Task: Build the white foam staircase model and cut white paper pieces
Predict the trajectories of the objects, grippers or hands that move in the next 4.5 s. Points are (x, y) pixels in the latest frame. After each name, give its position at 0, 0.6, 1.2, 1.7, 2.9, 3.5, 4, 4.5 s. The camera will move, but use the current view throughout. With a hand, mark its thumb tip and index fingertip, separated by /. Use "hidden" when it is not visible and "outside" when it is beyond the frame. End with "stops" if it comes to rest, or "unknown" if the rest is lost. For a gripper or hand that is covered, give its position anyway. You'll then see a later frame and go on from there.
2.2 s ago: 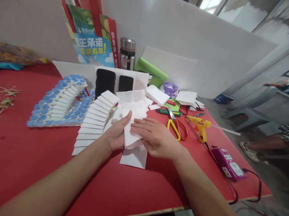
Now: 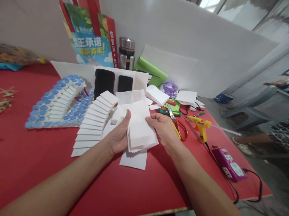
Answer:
stack of white paper sheets: (140, 132) (139, 133) (140, 139) (141, 135) (140, 133) (140, 133) (140, 132) hidden
white paper sheet: hidden hidden (132, 107) (170, 96) (140, 129) hidden hidden hidden
white paper sheet: (131, 96) (131, 96) (131, 96) (131, 96) (131, 96) (129, 97) (143, 106) (127, 130)
left hand: (130, 109)/(146, 114) (138, 118)/(146, 119) (143, 124)/(150, 126) (140, 121)/(150, 125) (139, 118)/(147, 121) (138, 118)/(147, 121) (136, 116)/(146, 117) unknown
right hand: (144, 118)/(147, 119) (143, 119)/(145, 121) (132, 105)/(134, 100) (165, 97)/(167, 101) (149, 115)/(150, 122) (138, 98)/(144, 97) (149, 113)/(154, 114) (145, 122)/(148, 123)

